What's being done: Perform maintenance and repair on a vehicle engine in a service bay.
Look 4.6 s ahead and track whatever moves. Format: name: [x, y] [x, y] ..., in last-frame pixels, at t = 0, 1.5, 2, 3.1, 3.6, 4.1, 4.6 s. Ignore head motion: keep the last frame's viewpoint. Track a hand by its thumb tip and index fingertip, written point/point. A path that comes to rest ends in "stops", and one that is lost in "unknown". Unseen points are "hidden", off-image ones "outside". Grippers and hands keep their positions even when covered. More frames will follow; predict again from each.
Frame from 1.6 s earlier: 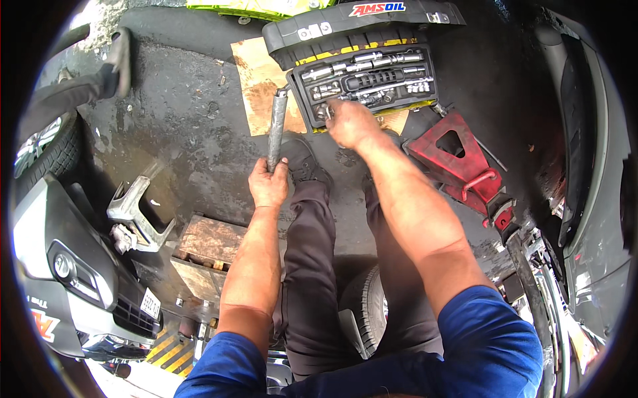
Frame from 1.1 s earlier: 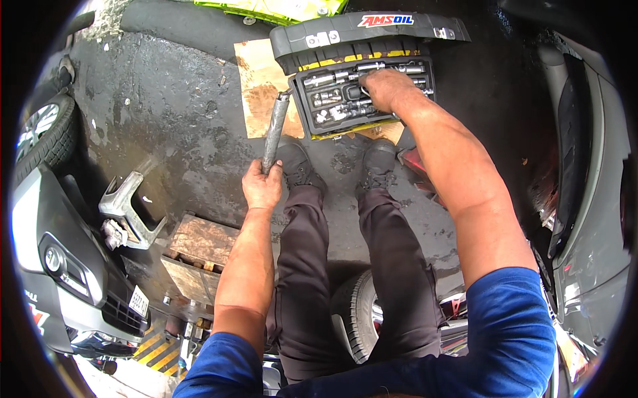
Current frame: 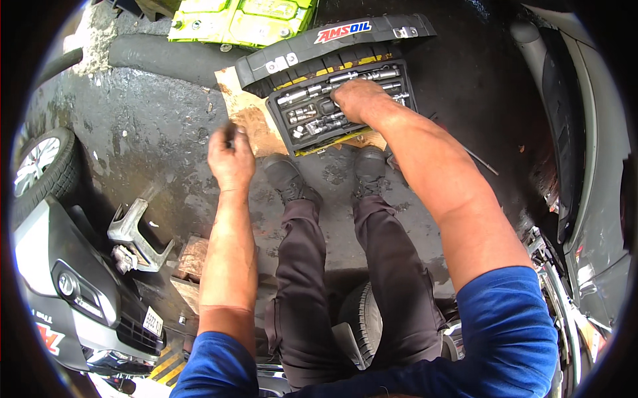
black and yellow toolbox: [339, 88] [358, 101] [354, 101] [346, 107] [349, 104] [341, 100] [348, 103]
brass padlock with keys: hidden [353, 146] [347, 145] [359, 142] [345, 161] [343, 196] [351, 255]
left hand: [246, 126]/[235, 120] [338, 103]/[332, 86] [331, 123]/[325, 106] [357, 162]/[353, 140] [353, 128]/[348, 126] [351, 125]/[345, 121] [342, 266]/[338, 259]
right hand: [352, 104]/[346, 102] [351, 156]/[358, 146] [345, 152]/[350, 143] [362, 149]/[367, 143] [346, 157]/[346, 153] [352, 184]/[351, 183] [385, 242]/[385, 219]

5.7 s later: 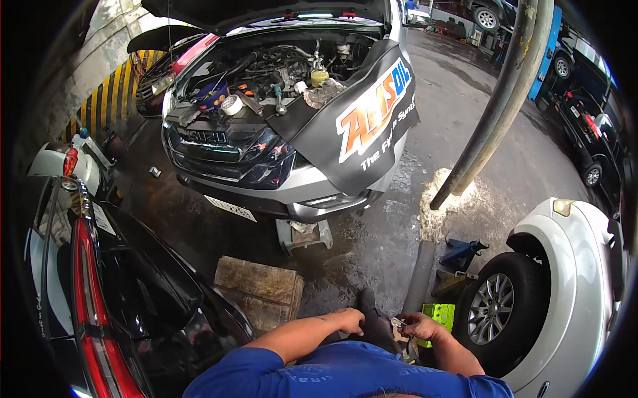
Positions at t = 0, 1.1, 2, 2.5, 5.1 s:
wooden step box: [257, 293] [257, 293] [261, 297] [259, 306] hidden
left hand: [365, 332]/[366, 319] [381, 260]/[378, 265] [294, 346]/[292, 351] [267, 324]/[274, 328] unknown
right hand: [399, 330]/[395, 319] [395, 264]/[384, 270] [297, 286]/[307, 280] [295, 273]/[297, 272] unknown

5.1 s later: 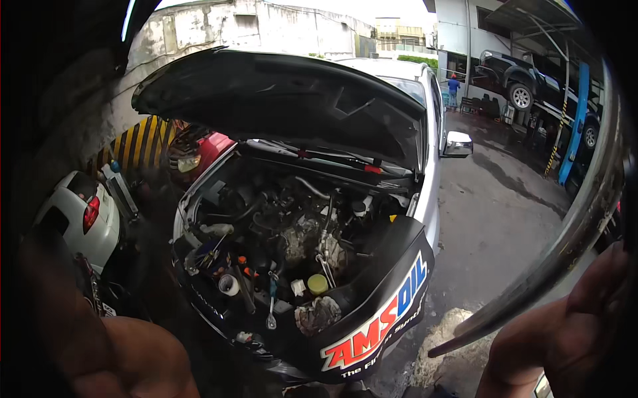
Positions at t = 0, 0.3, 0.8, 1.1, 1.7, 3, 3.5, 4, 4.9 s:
dirty gray rag: [317, 315] [317, 315] [317, 315] [314, 325] [303, 307] [292, 235] stops

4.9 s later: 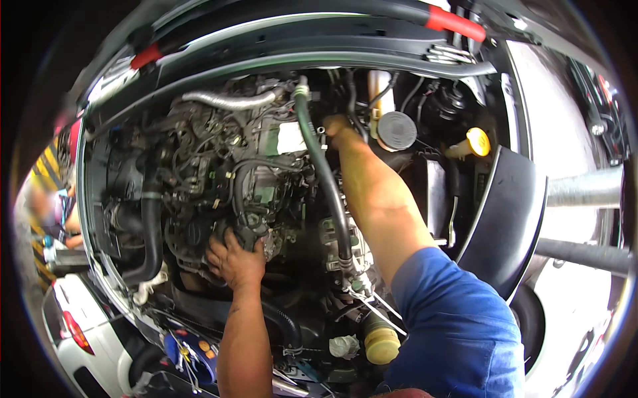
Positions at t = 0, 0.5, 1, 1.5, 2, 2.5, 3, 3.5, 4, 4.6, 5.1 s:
dirty gray rag: [242, 236] [241, 238] [239, 240] [238, 240] [244, 236] [243, 237] [234, 252] [244, 234] [243, 234] [242, 235] [241, 241]
right hand: [320, 123]/[320, 126] [323, 124]/[327, 123] [298, 115]/[309, 110] [319, 99]/[338, 97] [325, 96]/[332, 98] [318, 112]/[322, 110] unknown

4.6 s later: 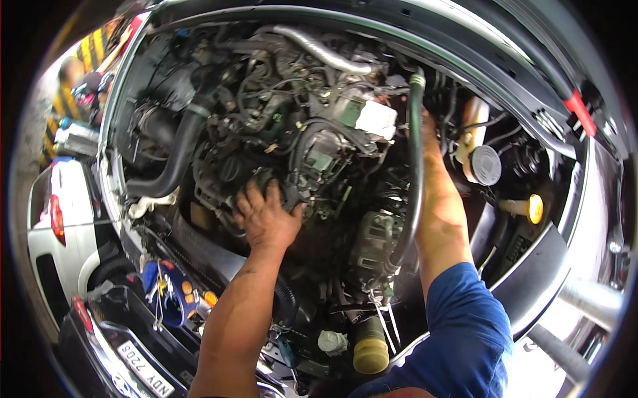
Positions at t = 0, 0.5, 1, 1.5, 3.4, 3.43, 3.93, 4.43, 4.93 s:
right hand: [424, 104]/[412, 101] [416, 94]/[409, 93] [414, 94]/[407, 93] [413, 90]/[406, 92] [417, 169]/[414, 167] [418, 163]/[413, 161] [407, 151]/[408, 146] stops

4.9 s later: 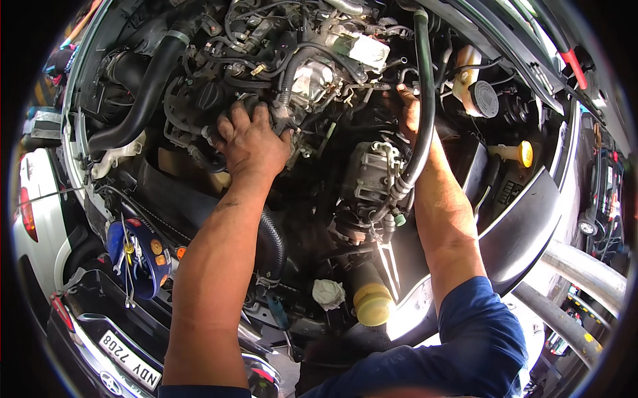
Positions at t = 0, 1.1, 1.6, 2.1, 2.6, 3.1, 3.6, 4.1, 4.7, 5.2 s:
dirty gray rag: [276, 117] [261, 101] [266, 104] [264, 109] [268, 115] [278, 113] [274, 113] [275, 115] hidden hidden
left hand: [283, 135]/[257, 106] [290, 130]/[267, 101] [288, 130]/[267, 107] [287, 133]/[265, 107] [280, 138]/[257, 111] [289, 136]/[269, 109] [285, 135]/[266, 109] [286, 136]/[268, 112] [302, 127]/[285, 103] [281, 116]/[273, 105]
right hand: [395, 86]/[398, 84] [405, 83]/[401, 84] [407, 84]/[403, 84] [395, 82]/[396, 79] [428, 64]/[413, 68] [425, 68]/[422, 75] [416, 64]/[413, 70] [411, 68]/[408, 72] [369, 41]/[367, 33] [424, 80]/[417, 74]

